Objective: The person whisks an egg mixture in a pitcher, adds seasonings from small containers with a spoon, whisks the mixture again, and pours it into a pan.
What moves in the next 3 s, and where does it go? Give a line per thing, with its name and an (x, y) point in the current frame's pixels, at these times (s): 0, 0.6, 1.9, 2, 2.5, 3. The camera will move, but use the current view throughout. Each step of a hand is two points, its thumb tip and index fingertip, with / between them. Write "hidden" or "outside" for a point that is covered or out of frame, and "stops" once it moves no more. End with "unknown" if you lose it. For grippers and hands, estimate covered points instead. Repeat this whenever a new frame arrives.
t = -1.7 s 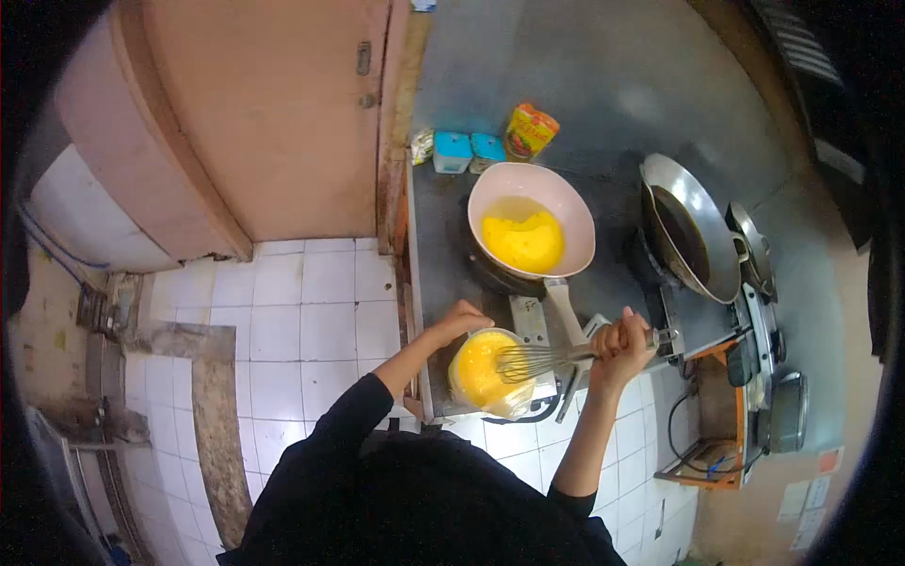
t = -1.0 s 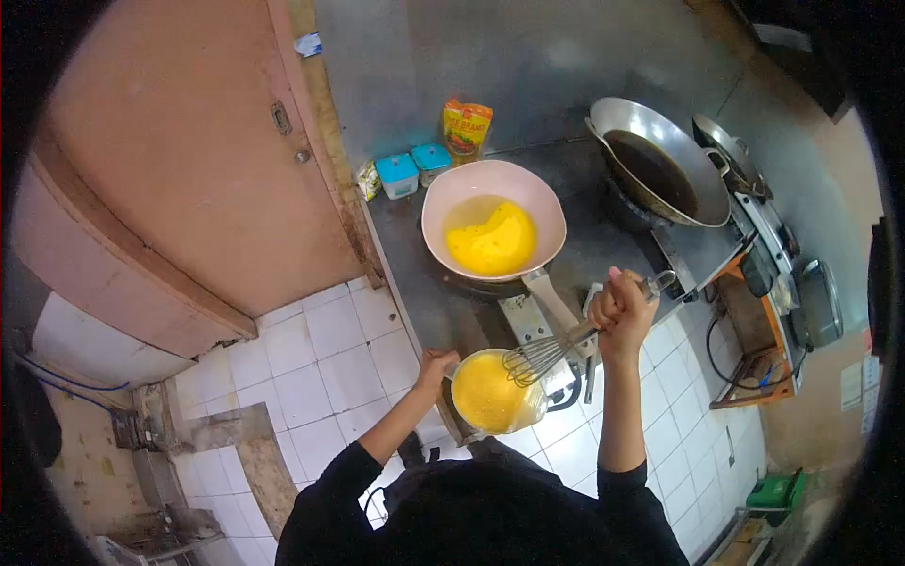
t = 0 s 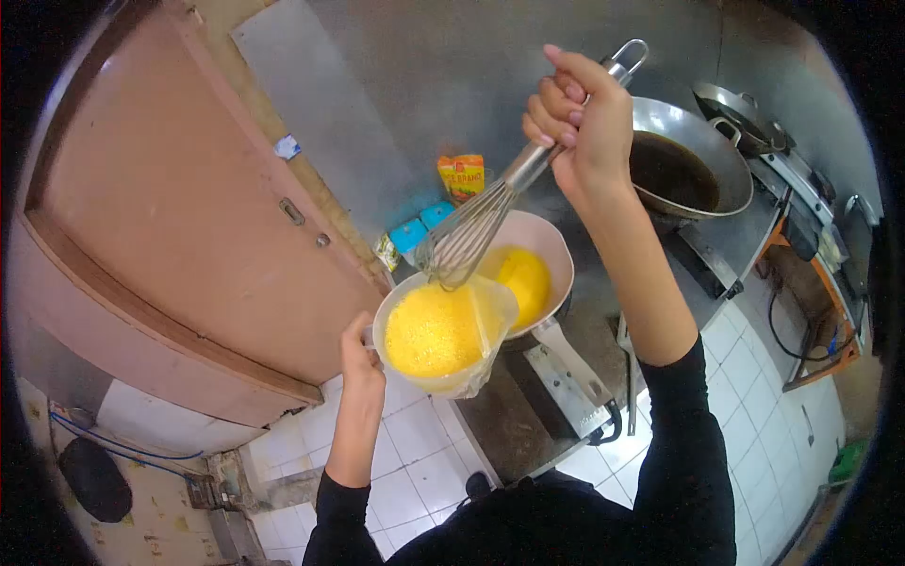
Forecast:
translucent plastic pitcher: (441, 334) (464, 258) (463, 246) (461, 246) (457, 246) (460, 238)
metal whisk: (526, 170) (562, 143) (584, 171) (584, 172) (585, 178) (587, 183)
clear plastic wrap: (492, 328) (514, 242) (474, 264) (472, 265) (469, 265) (475, 255)
left hand: (368, 318)/(367, 325) (397, 236)/(399, 240) (415, 209)/(412, 222) (416, 208)/(412, 223) (418, 211)/(408, 232) (426, 207)/(413, 225)
right hand: (557, 53)/(586, 96) (566, 77)/(582, 101) (572, 113)/(593, 138) (572, 114)/(593, 139) unknown

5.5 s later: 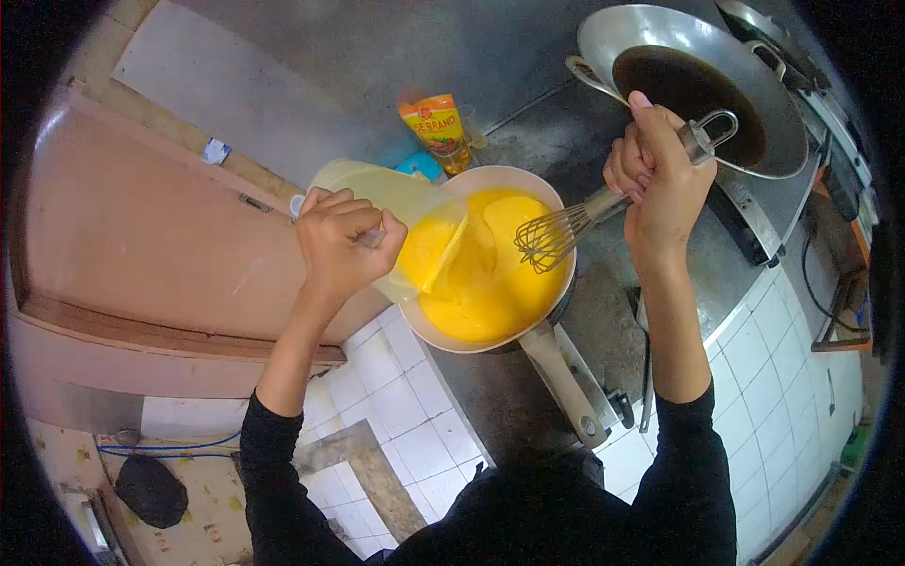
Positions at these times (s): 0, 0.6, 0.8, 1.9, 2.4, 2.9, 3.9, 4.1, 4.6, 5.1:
translucent plastic pitcher: (400, 224) (387, 207) (385, 196) (355, 169) (352, 166) (339, 174) (342, 205) (349, 215) (370, 232) (387, 261)
metal whisk: hidden (598, 208) (599, 212) (593, 235) (589, 238) (581, 241) (553, 251) (557, 252) (561, 237) (539, 191)
clear plastic wrap: (467, 255) (448, 245) (449, 238) (439, 190) (442, 178) (433, 158) hidden hidden hidden hidden
left hand: (382, 216)/(369, 235) (384, 213)/(371, 233) (379, 211)/(365, 231) (349, 210)/(336, 235) (358, 225)/(346, 247) (346, 243)/(338, 268) (313, 231)/(300, 255) (308, 235)/(293, 266) (305, 248)/(299, 279) (293, 294)/(288, 300)

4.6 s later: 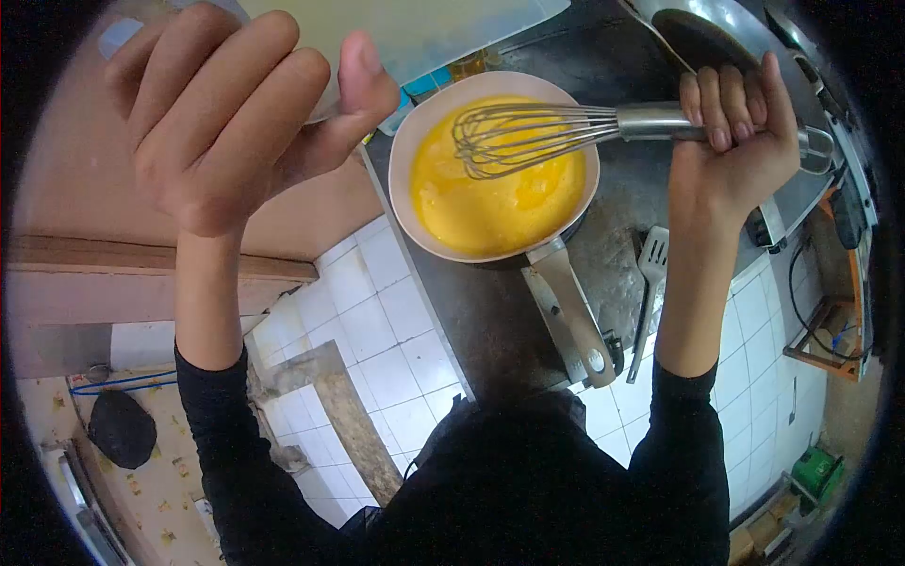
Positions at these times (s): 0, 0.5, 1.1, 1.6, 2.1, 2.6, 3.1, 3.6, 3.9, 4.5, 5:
translucent plastic pitcher: (431, 28) (451, 66) (358, 64) (366, 57) (376, 54) (376, 64) (354, 54) (312, 24) (277, 2) outside outside
metal whisk: (636, 122) (603, 78) (612, 70) (625, 89) (635, 90) (630, 88) (639, 87) (674, 88) (715, 93) (640, 61) (642, 27)
clear plastic wrap: hidden hidden hidden (485, 30) (477, 31) (470, 35) (454, 20) outside outside outside outside
left hand: (327, 36)/(303, 84) (290, 99)/(280, 106) (205, 116)/(221, 111) (209, 53)/(227, 77) (228, 60)/(248, 85) (241, 88)/(260, 120) (245, 88)/(262, 111) (248, 79)/(261, 110) (263, 67)/(269, 104) (344, 58)/(335, 97) (351, 43)/(351, 78)
right hand: (764, 64)/(763, 131) (749, 42)/(745, 83) (782, 35)/(771, 81) unknown

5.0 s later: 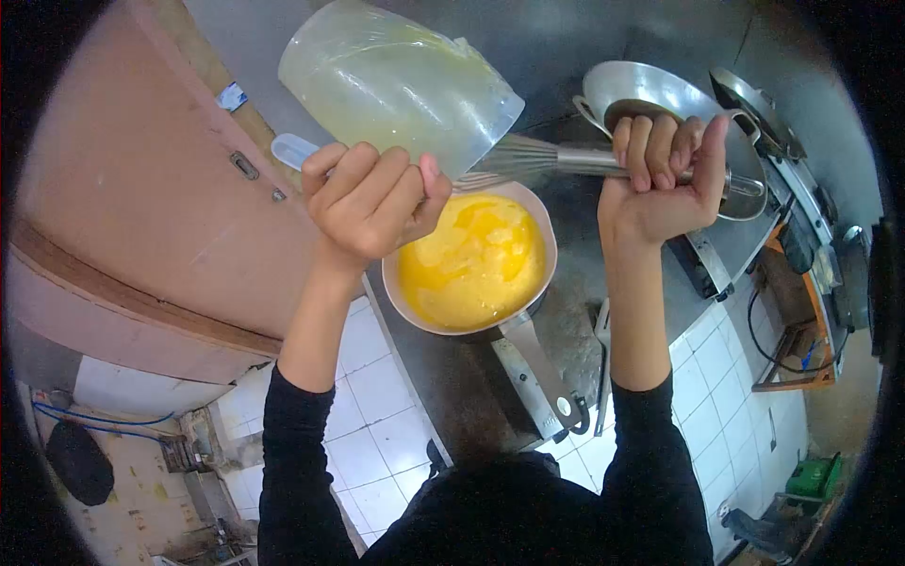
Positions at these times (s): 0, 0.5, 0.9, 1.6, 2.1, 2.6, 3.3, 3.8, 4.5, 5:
translucent plastic pitcher: (400, 88) (366, 177) (341, 234) (338, 309) (408, 411) (416, 429) (416, 441) (413, 442) (378, 432) (335, 414)
metal whisk: (583, 160) (582, 228) (566, 237) (227, 390) (321, 425) (367, 437) (384, 462) (379, 463) (336, 450) (296, 441)
clear plastic wrap: (489, 82) (430, 162) (377, 210) (411, 345) (430, 409) (437, 415) (448, 426) (455, 449) (460, 428) (492, 444)
left hand: (416, 162)/(411, 185) (336, 200)/(346, 223) (276, 252)/(297, 269) (263, 379)/(258, 360) (335, 420)/(344, 415) (362, 431)/(370, 415) (365, 443)/(367, 464) (360, 438)/(357, 463) (314, 433)/(325, 426) (277, 432)/(289, 421)
right hand: (730, 131)/(687, 167) (671, 158)/(653, 212) (670, 163)/(645, 219) (195, 416)/(201, 404) (299, 438)/(303, 416) (443, 430)/(450, 421) (456, 430)/(467, 424) (463, 427)/(470, 441) (494, 415)/(485, 423) (531, 440)/(522, 445)

